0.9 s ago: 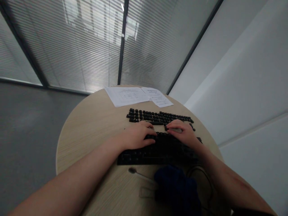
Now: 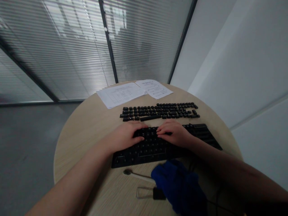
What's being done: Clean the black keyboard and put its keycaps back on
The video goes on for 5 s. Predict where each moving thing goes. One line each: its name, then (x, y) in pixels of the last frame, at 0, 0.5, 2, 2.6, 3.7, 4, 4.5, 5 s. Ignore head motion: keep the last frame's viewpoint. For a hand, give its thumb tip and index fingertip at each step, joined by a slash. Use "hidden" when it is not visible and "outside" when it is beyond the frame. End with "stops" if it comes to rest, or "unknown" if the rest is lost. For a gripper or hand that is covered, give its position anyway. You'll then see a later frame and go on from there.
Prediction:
black keycap: (158, 104) (158, 104) (158, 104) (156, 103) (156, 130) (155, 128) (154, 127) (160, 119)
left hand: (143, 137)/(149, 128) (143, 136)/(148, 129) (148, 144)/(151, 133) (149, 146)/(152, 134) (146, 137)/(150, 131) (145, 137)/(149, 131) (147, 138)/(152, 131) (147, 135)/(151, 129)
right hand: (158, 136)/(158, 137) (159, 136)/(157, 136) (161, 102)/(160, 102) (157, 102)/(156, 102) (156, 134)/(154, 135) (156, 134)/(155, 134) (161, 128)/(156, 128) (166, 120)/(161, 120)

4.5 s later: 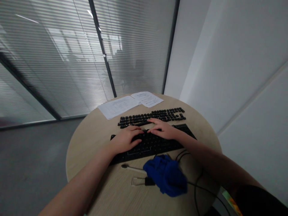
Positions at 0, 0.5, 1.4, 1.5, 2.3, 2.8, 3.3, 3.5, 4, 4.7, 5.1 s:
black keycap: (146, 131) (151, 124) (151, 126) (151, 126) (152, 123) (154, 126) (153, 131) (153, 131) (152, 132) stops
left hand: (140, 140)/(144, 134) (140, 138)/(144, 133) (136, 135)/(140, 132) (136, 134)/(140, 132) (138, 134)/(142, 132) (141, 133)/(144, 130) (140, 133)/(143, 130) (137, 133)/(141, 129) (136, 134)/(140, 131) stops
right hand: (152, 131)/(148, 132) (156, 125)/(152, 125) (152, 124)/(153, 127) (151, 124)/(151, 127) (153, 125)/(152, 123) (153, 127)/(152, 125) (151, 135)/(153, 131) (150, 135)/(154, 131) (152, 134)/(150, 131) (151, 137)/(149, 133) (153, 134)/(147, 132)

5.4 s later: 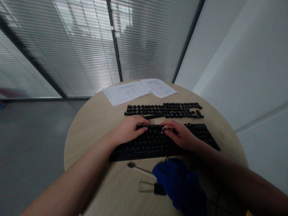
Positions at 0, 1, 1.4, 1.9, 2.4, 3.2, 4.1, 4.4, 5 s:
black keycap: (164, 130) (156, 126) (156, 127) (156, 128) (159, 127) hidden hidden hidden hidden
black keycap: (165, 104) (165, 104) (165, 104) (165, 104) (165, 104) (165, 104) (160, 100) (163, 106) (164, 128)
left hand: (146, 128)/(151, 126) (147, 130)/(152, 128) (147, 130)/(151, 127) (146, 130)/(151, 127) (152, 134)/(158, 131) (155, 135)/(159, 131) (154, 137)/(158, 131) (152, 134)/(156, 129) (149, 129)/(155, 125)
right hand: (165, 132)/(160, 126) (164, 130)/(158, 126) (161, 132)/(157, 130) (160, 133)/(156, 131) (160, 132)/(161, 128) (169, 101)/(168, 101) (160, 100)/(159, 99) (165, 108)/(164, 107) (165, 133)/(163, 134)

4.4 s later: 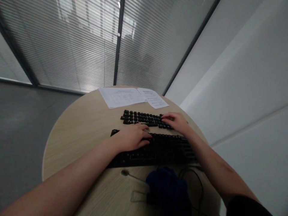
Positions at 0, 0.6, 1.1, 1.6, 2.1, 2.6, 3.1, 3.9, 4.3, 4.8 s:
black keycap: (162, 117) (163, 137) (162, 136) (159, 137) (161, 136) hidden hidden hidden hidden hidden
black keycap: hidden (162, 115) (162, 115) (162, 115) (162, 115) (162, 115) (162, 115) (159, 113) (167, 122) (165, 137)
left hand: (148, 142)/(152, 138) (146, 137)/(151, 134) (144, 131)/(148, 127) (144, 132)/(147, 129) (152, 145)/(160, 140) (152, 142)/(157, 140) (150, 143)/(157, 140) (152, 144)/(157, 139) (143, 133)/(147, 124) (142, 134)/(144, 130)
right hand: (161, 119)/(160, 118) (160, 143)/(157, 143) (159, 139)/(157, 139) (157, 141)/(156, 136) (157, 141)/(154, 130) (171, 126)/(166, 125) (162, 114)/(161, 113) (159, 114)/(157, 113) (165, 123)/(166, 121) (164, 141)/(164, 139)

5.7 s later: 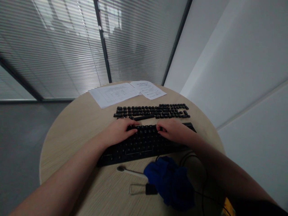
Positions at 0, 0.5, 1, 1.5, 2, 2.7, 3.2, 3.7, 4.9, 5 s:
black keycap: (160, 105) (160, 105) (160, 105) (160, 105) (160, 105) (160, 104) (161, 104) (161, 128) stops
right hand: (161, 132)/(159, 133) (161, 131)/(161, 132) (160, 130)/(160, 133) (164, 125)/(162, 126) (161, 127)/(159, 128) (160, 105)/(160, 104) (162, 106)/(161, 104) (163, 131)/(160, 129) (162, 131)/(160, 132) (162, 131)/(161, 132)

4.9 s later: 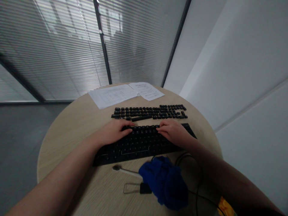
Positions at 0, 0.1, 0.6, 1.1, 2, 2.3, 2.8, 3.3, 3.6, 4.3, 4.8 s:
black keycap: (161, 106) (161, 106) (161, 106) (161, 106) (159, 104) (157, 103) (169, 121) (167, 126) (166, 127) stops
right hand: (159, 131)/(157, 132) (159, 131)/(157, 132) (165, 121)/(163, 123) (165, 119)/(161, 119) (162, 105)/(160, 105) (160, 104)/(159, 103) (170, 122)/(168, 118) (167, 129)/(164, 126) (167, 130)/(163, 126) (166, 131)/(162, 130) (166, 131)/(162, 131)

